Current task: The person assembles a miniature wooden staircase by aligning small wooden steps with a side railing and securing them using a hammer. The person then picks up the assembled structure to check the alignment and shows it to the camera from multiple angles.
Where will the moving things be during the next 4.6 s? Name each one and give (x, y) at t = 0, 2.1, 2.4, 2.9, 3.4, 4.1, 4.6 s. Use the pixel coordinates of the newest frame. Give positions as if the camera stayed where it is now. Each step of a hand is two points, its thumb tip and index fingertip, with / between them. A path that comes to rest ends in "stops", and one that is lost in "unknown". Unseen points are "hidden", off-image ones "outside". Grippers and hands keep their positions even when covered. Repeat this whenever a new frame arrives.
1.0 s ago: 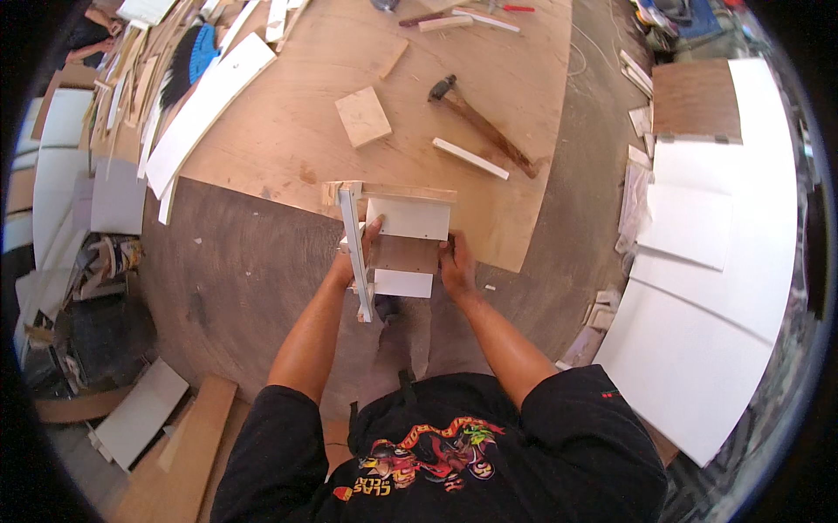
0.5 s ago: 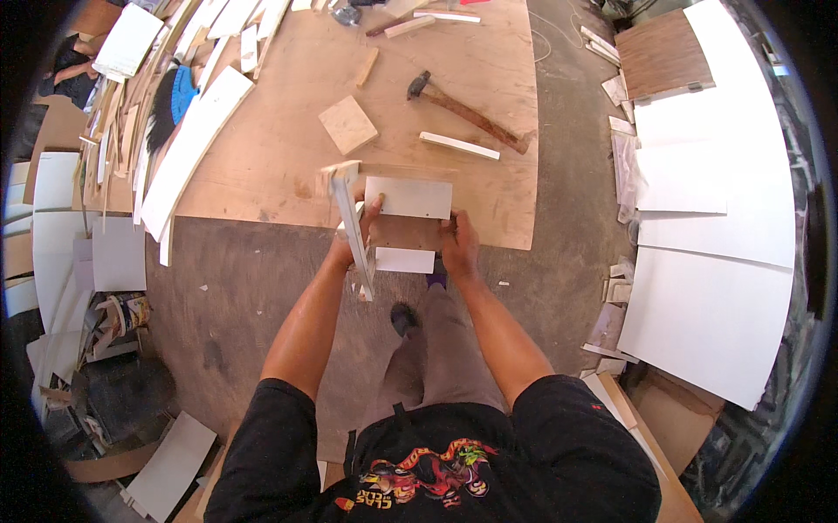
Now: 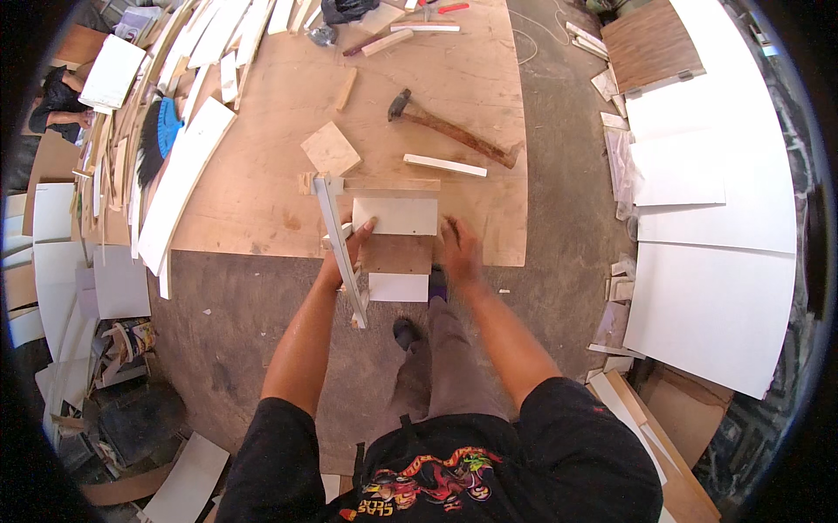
hammer with wooden handle: (450, 129) (451, 270) (447, 270) (409, 259) (409, 262) (454, 254) (464, 128)
right hand: (444, 224)/(446, 216) (469, 317)/(482, 293) (464, 316)/(477, 293) (439, 310)/(448, 283) (438, 311)/(448, 282) (471, 301)/(481, 276) (487, 166)/(494, 143)

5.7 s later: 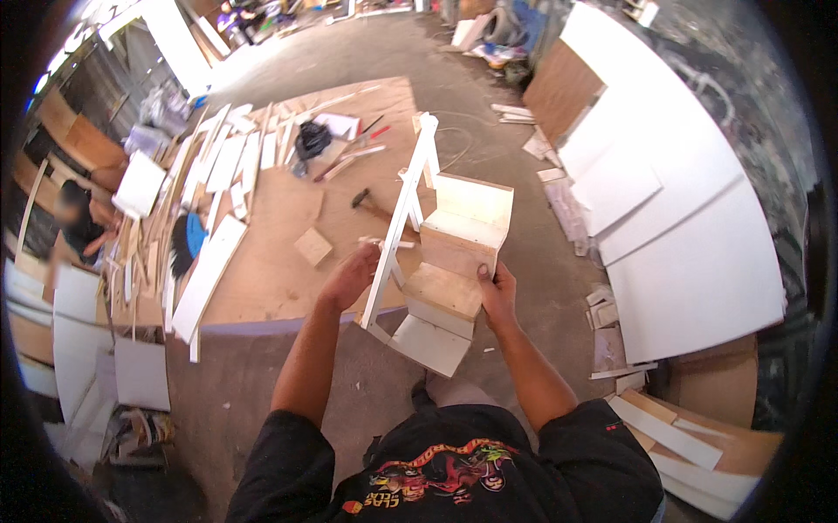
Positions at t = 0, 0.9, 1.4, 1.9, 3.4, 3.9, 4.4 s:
miniature wooden staircase with white railing: (443, 268) (641, 169) (625, 101) (603, 46) outside outside outside
left hand: (363, 243)/(391, 244) (580, 204)/(584, 198) (583, 127)/(576, 117) (570, 61)/(568, 57) outside outside outside
right hand: (481, 265)/(475, 257) (665, 193)/(658, 190) (645, 115)/(645, 113) (619, 52)/(621, 53) outside outside outside

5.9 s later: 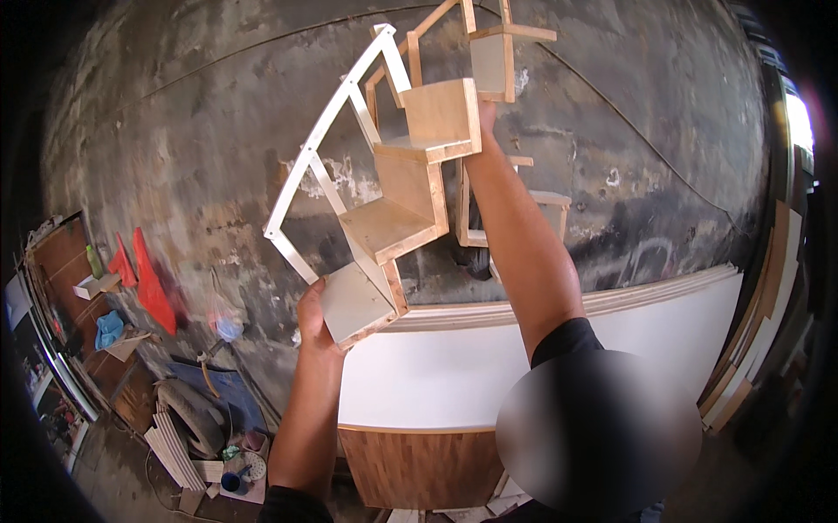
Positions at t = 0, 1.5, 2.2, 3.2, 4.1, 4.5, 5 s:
miniature wooden staircase with white railing: (385, 196) outside hidden hidden hidden outside (602, 436)
left hand: (327, 277)/(359, 265) outside unknown

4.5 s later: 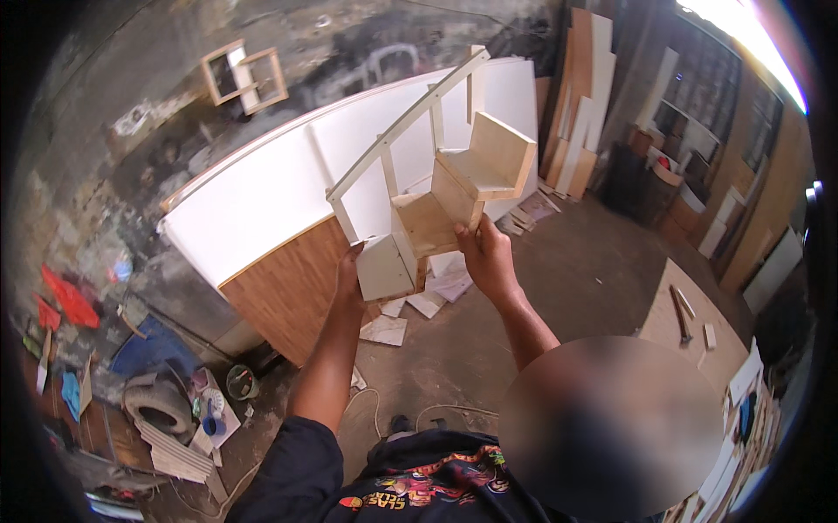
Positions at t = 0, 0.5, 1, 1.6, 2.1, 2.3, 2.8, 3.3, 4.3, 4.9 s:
miniature wooden staircase with white railing: (432, 192) (266, 126) (206, 71) (178, 38) (181, 14) (182, 11) (183, 10) (183, 16) stops
left hand: (363, 239)/(382, 238) (225, 197)/(242, 182) (172, 144)/(188, 128) (151, 81)/(165, 77) (154, 50)/(165, 47) (153, 48)/(166, 46) (153, 45)/(166, 47) (154, 51)/(165, 54) (176, 53)/(176, 57) (172, 64)/(176, 72)
right hand: (461, 228)/(468, 215) (320, 129)/(326, 137) (239, 60)/(250, 67) (202, 20)/(211, 24) outside outside outside outside/(209, 1) (206, 9)/(222, 4) (207, 26)/(223, 18)

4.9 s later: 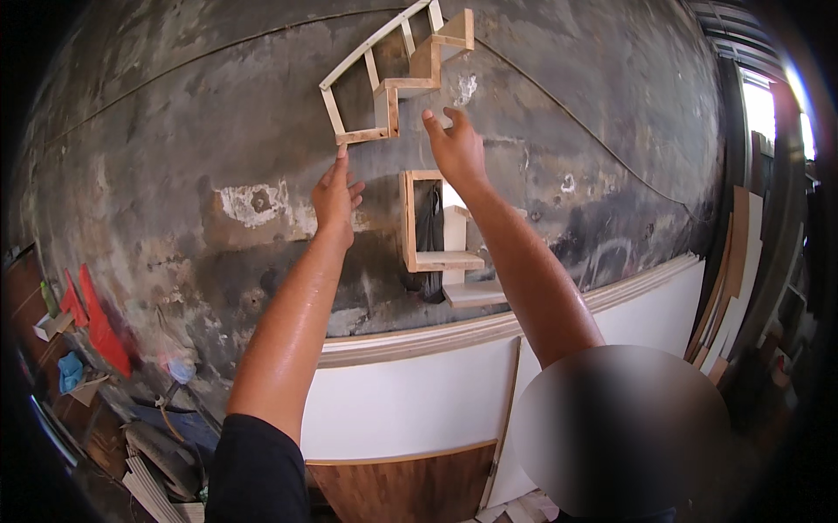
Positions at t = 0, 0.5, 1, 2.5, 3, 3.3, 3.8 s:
left hand: (345, 151)/(343, 164) (374, 247)/(392, 247) (465, 426)/(483, 393) unknown
right hand: (425, 115)/(448, 115) (409, 256)/(445, 222) (494, 464)/(531, 406) unknown

